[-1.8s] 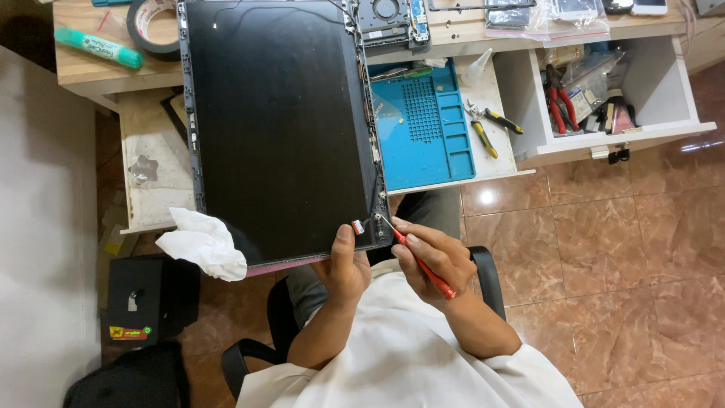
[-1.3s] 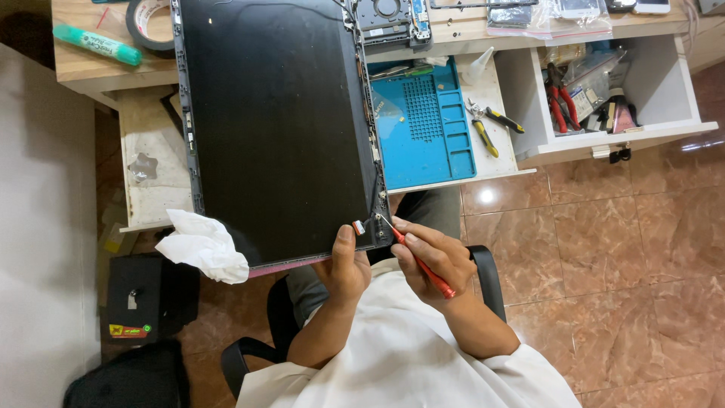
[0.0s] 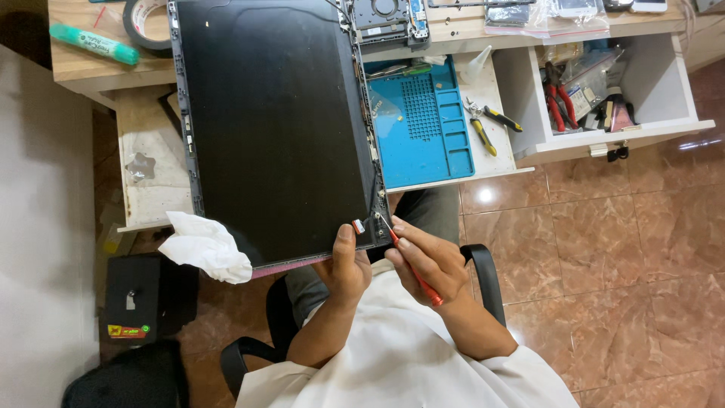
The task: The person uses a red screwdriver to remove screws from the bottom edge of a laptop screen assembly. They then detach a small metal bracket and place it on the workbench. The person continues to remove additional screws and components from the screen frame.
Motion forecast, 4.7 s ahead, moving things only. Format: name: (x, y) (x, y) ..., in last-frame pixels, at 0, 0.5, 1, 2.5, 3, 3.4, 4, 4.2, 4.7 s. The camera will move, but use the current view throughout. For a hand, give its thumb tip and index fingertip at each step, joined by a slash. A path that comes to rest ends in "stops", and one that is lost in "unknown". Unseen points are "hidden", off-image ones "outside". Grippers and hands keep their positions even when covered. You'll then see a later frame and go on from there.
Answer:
laptop screen assembly with pink backing: (278, 129) (278, 130) (280, 134) (294, 134) stops
red screwdriver: (416, 269) (429, 215) (399, 213) (410, 204) (412, 209) (413, 230) (415, 239) (412, 237) (415, 232)
left hand: (344, 231)/(313, 216) (316, 237)/(294, 218) (308, 238)/(284, 219) (319, 235)/(296, 210) stops
right hand: (389, 256)/(395, 251) (415, 230)/(415, 217) (377, 241)/(375, 225) (386, 227)/(386, 215) (387, 233)/(386, 219) (384, 244)/(388, 232) (384, 252)/(386, 240) (386, 251)/(385, 241) (389, 242)/(390, 232)

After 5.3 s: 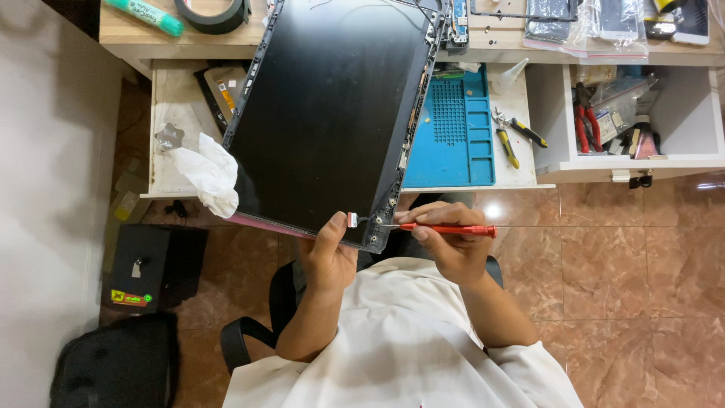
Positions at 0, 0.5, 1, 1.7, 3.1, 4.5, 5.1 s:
laptop screen assembly with pink backing: (331, 118) (332, 118) (343, 118) (356, 120) (367, 126) (349, 124) (274, 132)
red screwdriver: (443, 229) (445, 229) (443, 215) (443, 211) (443, 204) (474, 239) (436, 271)
left hand: (342, 219)/(323, 199) (341, 222)/(326, 198) (342, 224)/(323, 195) (341, 219)/(327, 185) (345, 221)/(336, 193) (356, 230)/(343, 204) (346, 244)/(316, 225)
right hand: (412, 234)/(417, 228) (416, 232)/(419, 227) (413, 229)/(416, 220) (419, 231)/(420, 219) (419, 233)/(416, 219) (438, 253)/(443, 233) (409, 262)/(414, 253)

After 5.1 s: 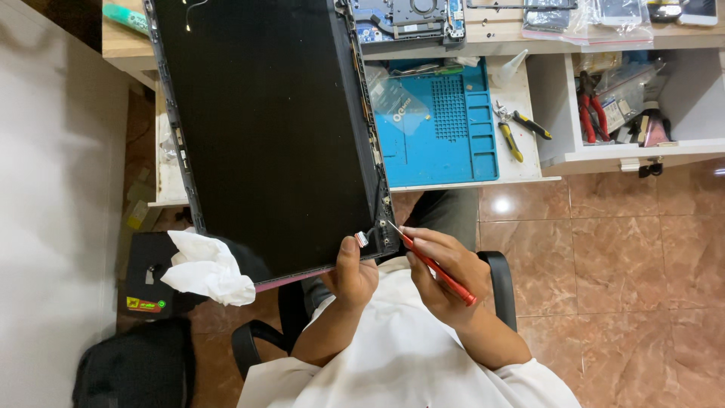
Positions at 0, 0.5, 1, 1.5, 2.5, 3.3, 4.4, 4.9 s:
laptop screen assembly with pink backing: (272, 136) (278, 134) (278, 134) (285, 139) (299, 141) (282, 127) (410, 177) (409, 159)
red screwdriver: (436, 269) (435, 269) (422, 280) (425, 281) (423, 279) (550, 249) (545, 206) (522, 200)
left hand: (348, 244)/(317, 226) (349, 244)/(315, 225) (354, 246)/(315, 224) (346, 252)/(307, 225) (339, 242)/(304, 211) (290, 239)/(288, 217) (329, 217)/(344, 204) (327, 206)/(329, 196)
right hand: (409, 260)/(413, 251) (407, 260)/(409, 250) (401, 262)/(402, 261) (407, 263)/(403, 259) (406, 262)/(391, 261) (533, 233)/(517, 225) (532, 201)/(517, 198) (513, 198)/(502, 189)

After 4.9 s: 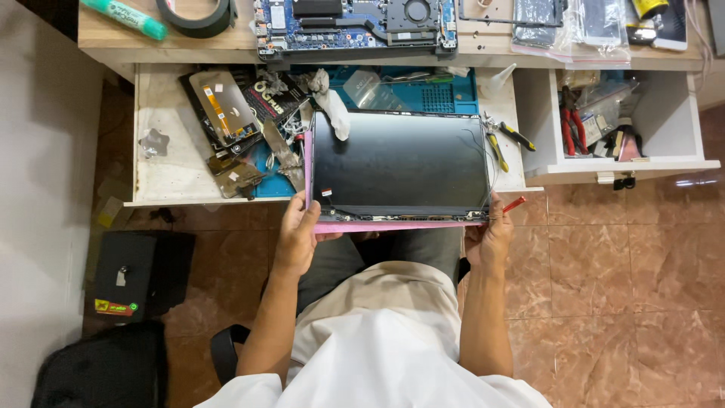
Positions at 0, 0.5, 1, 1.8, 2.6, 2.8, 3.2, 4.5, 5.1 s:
red screwdriver: (506, 209) (502, 210) (428, 189) (254, 155) stops
small metal hinge bracket: hidden hidden hidden hidden (241, 192) (245, 189) (306, 210) (342, 250) (328, 220)
left hand: (316, 210)/(317, 200) (326, 225)/(304, 198) outside/(388, 394) (264, 214)/(245, 197) (259, 198)/(247, 198) (255, 201)/(236, 197) (290, 227)/(274, 217) (318, 213)/(312, 206) (322, 200)/(315, 198)
right hand: (499, 207)/(488, 198) (504, 202)/(502, 195) (439, 211)/(425, 194) (260, 163)/(259, 158) (365, 208)/(364, 205) (358, 212)/(355, 210) (339, 234)/(337, 230) (364, 254)/(362, 257) (345, 222)/(344, 224)

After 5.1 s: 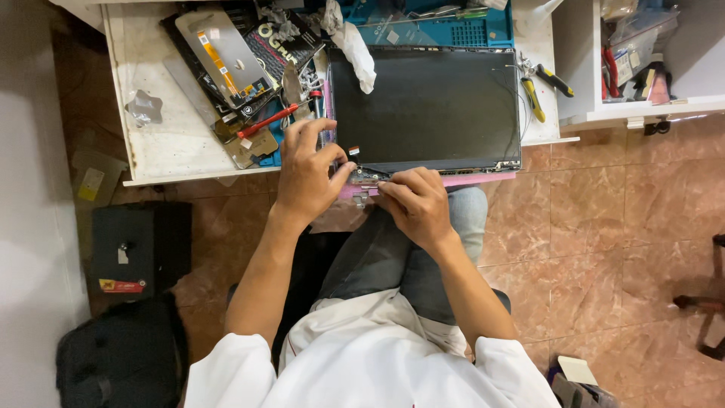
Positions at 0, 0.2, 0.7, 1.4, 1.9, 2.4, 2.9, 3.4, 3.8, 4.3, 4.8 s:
small metal hinge bracket: (364, 192) (362, 183) (356, 181) (354, 175) (352, 177) (356, 174) (361, 173) (361, 171) (365, 175) (370, 180) (370, 180)
left hand: (352, 169)/(344, 168) (350, 165)/(339, 163) (346, 163)/(333, 155) (348, 166)/(334, 154) (360, 195)/(349, 178) (357, 193)/(355, 178) (350, 187)/(355, 175) (353, 174)/(354, 176) (362, 181)/(360, 185) (364, 184)/(362, 188) (365, 187)/(365, 191)
right hand: (383, 193)/(383, 195) (379, 191)/(379, 190) (374, 189)/(370, 190) (369, 184)/(365, 180) (370, 185)/(366, 180) (371, 186)/(369, 175) (373, 187)/(373, 182) (373, 185)/(370, 180) (376, 190)/(378, 185) (376, 194)/(381, 195) (376, 195)/(379, 196)

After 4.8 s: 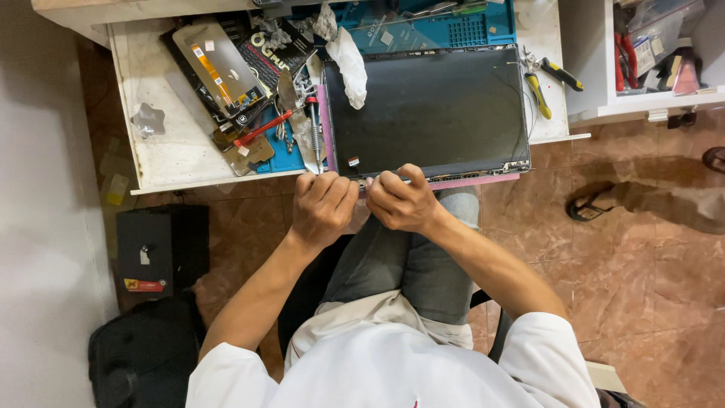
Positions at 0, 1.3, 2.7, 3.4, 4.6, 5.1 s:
small metal hinge bracket: (361, 185) (363, 183) (351, 190) (362, 223) (349, 251) (276, 192)
left hand: (355, 192)/(356, 195) (356, 190)/(353, 194) (361, 207)/(348, 194) (336, 235)/(332, 214) (341, 250)/(347, 245) (294, 256)/(303, 244)
right hand: (369, 200)/(373, 199) (375, 197)/(378, 190) (365, 196)/(367, 191) (384, 231)/(382, 225) (363, 261)/(360, 257) (290, 185)/(295, 186)

